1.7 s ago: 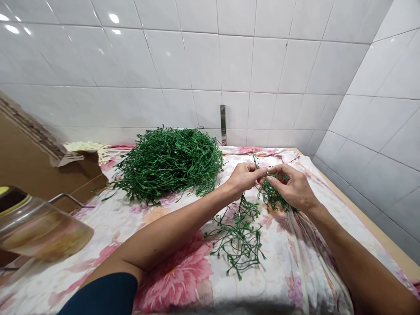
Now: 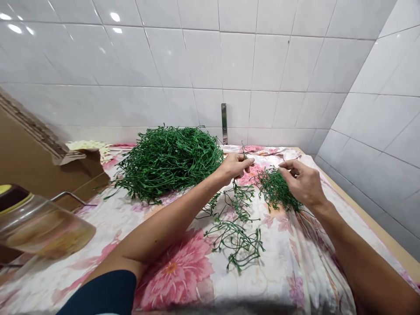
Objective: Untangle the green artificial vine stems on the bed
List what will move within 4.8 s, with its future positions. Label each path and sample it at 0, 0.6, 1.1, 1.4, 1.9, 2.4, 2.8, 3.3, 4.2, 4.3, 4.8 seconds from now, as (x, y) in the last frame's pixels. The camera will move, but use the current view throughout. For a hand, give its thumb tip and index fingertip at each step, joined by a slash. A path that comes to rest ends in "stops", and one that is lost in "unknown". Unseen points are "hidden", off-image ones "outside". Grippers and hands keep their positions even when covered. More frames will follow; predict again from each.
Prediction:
green artificial vine stem: (236, 214) (239, 214) (242, 217) (238, 216) (243, 212) (246, 210) (245, 208) (249, 210) (251, 213) (251, 211) (253, 202)
left hand: (255, 159)/(250, 168) (265, 165)/(259, 171) (264, 165)/(266, 166) (260, 161)/(262, 160) (267, 166)/(269, 166) (265, 163)/(267, 168) (265, 177)/(268, 173) (261, 177)/(263, 176) (263, 181)/(265, 178) (259, 178)/(265, 178) (260, 175)/(263, 181)
right hand: (280, 169)/(279, 169) (281, 195)/(281, 174) (280, 178)/(283, 161) (276, 174)/(272, 164) (262, 181)/(260, 183) (267, 175)/(268, 182) (270, 174)/(269, 180) (272, 172)/(272, 177) (278, 169)/(278, 173) (278, 170)/(277, 172) (275, 172)/(274, 172)

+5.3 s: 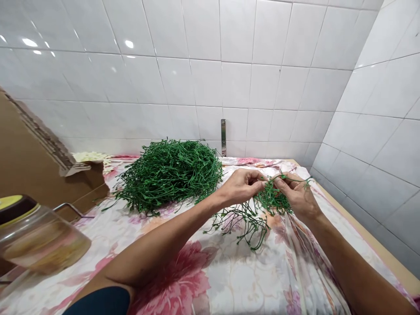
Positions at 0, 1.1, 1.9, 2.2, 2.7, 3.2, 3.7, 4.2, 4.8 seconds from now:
green artificial vine stem: (251, 212) (257, 210) (253, 208) (254, 207) (254, 207) (259, 210) (257, 210) stops
left hand: (268, 185)/(268, 188) (272, 187)/(272, 185) (272, 182)/(266, 184) (270, 178)/(266, 179) (268, 181)/(268, 183) (267, 186)/(269, 188) (261, 181)/(262, 183) (264, 187)/(267, 189) (262, 179)/(264, 180)
right hand: (276, 179)/(274, 184) (271, 186)/(275, 187) (271, 184)/(268, 186) (271, 184)/(272, 186) (271, 180)/(271, 186) (269, 185)/(272, 187) (272, 178)/(275, 184) (277, 183)/(280, 183) (277, 193)/(269, 193)

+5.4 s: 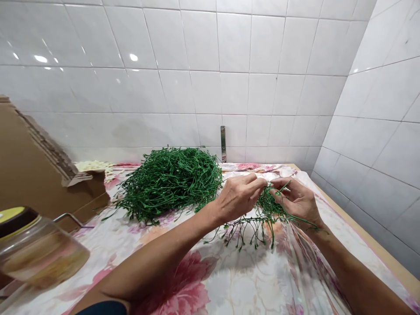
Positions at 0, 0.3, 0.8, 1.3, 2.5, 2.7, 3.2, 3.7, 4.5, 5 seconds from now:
green artificial vine stem: (259, 219) (260, 218) (260, 218) (259, 218) (242, 215) (246, 215) (252, 217) (253, 216) (256, 219) (256, 221)
left hand: (261, 188)/(265, 188) (262, 191)/(265, 191) (268, 200)/(273, 193) (267, 197)/(269, 196) (257, 182)/(254, 186) (265, 188)/(258, 193) (270, 186)/(264, 195) (268, 185)/(264, 190) (266, 188)/(263, 194) (262, 192)/(266, 193)
right hand: (273, 192)/(272, 186) (274, 190)/(280, 196) (272, 192)/(275, 195) (273, 197)/(277, 201) (273, 189)/(274, 192) (274, 189)/(274, 186) (267, 190)/(269, 194) (272, 186)/(271, 190) (266, 193)/(271, 199) (268, 195)/(274, 199)

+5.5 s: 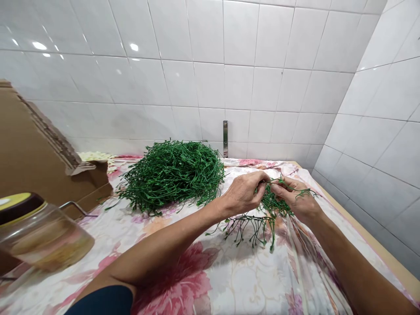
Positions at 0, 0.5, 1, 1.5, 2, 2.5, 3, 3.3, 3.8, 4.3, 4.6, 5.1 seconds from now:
green artificial vine stem: (257, 215) (258, 217) (241, 213) (252, 211) (255, 213) stops
left hand: (264, 186)/(270, 184) (264, 188)/(264, 191) (250, 170)/(245, 177) (268, 189)/(260, 183) (266, 194)/(269, 186) (268, 189)/(268, 193) (266, 186)/(266, 188) (262, 189)/(262, 191) (267, 189)/(268, 191) (264, 189)/(265, 191) (265, 190)/(265, 191) (266, 188)/(263, 196)
right hand: (271, 187)/(272, 189) (270, 186)/(271, 191) (279, 182)/(280, 184) (269, 187)/(267, 188) (270, 189)/(272, 193) (273, 189)/(275, 189) (269, 190)/(270, 190) (270, 191)/(271, 191) (271, 195)/(270, 195) (266, 194)/(270, 197) (267, 194)/(266, 195) (269, 192)/(266, 193)

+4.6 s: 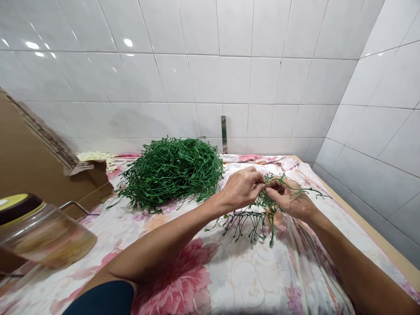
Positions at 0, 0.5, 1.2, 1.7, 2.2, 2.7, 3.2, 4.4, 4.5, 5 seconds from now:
left hand: (264, 186)/(264, 186) (264, 184)/(261, 191) (264, 189)/(261, 191) (265, 187)/(260, 193) (268, 188)/(263, 191) (268, 189)/(260, 192) (260, 192)/(259, 194) (269, 181)/(266, 180) (268, 183)/(267, 182) (266, 185)/(268, 186)

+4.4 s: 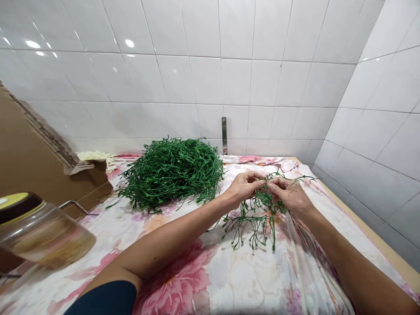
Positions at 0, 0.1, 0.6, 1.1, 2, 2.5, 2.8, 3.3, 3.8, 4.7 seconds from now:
green artificial vine stem: (253, 210) (253, 212) (257, 214) (253, 213) (251, 213) (252, 214) (253, 213) (241, 212) (246, 210) (251, 212)
left hand: (269, 182)/(266, 181) (268, 184)/(268, 183) (266, 186)/(268, 187) (272, 181)/(266, 189) (265, 181)/(257, 186) (269, 180)/(262, 185) (267, 181)/(262, 186) (251, 165)/(244, 171) (261, 178)/(261, 176) (262, 185)/(263, 180)
right hand: (266, 184)/(269, 190) (268, 184)/(269, 189) (267, 189)/(269, 191) (267, 187)/(271, 195) (261, 188)/(266, 195) (263, 186)/(263, 189) (262, 185)/(267, 191) (264, 189)/(267, 193) (279, 174)/(277, 179) (273, 187)/(270, 189)

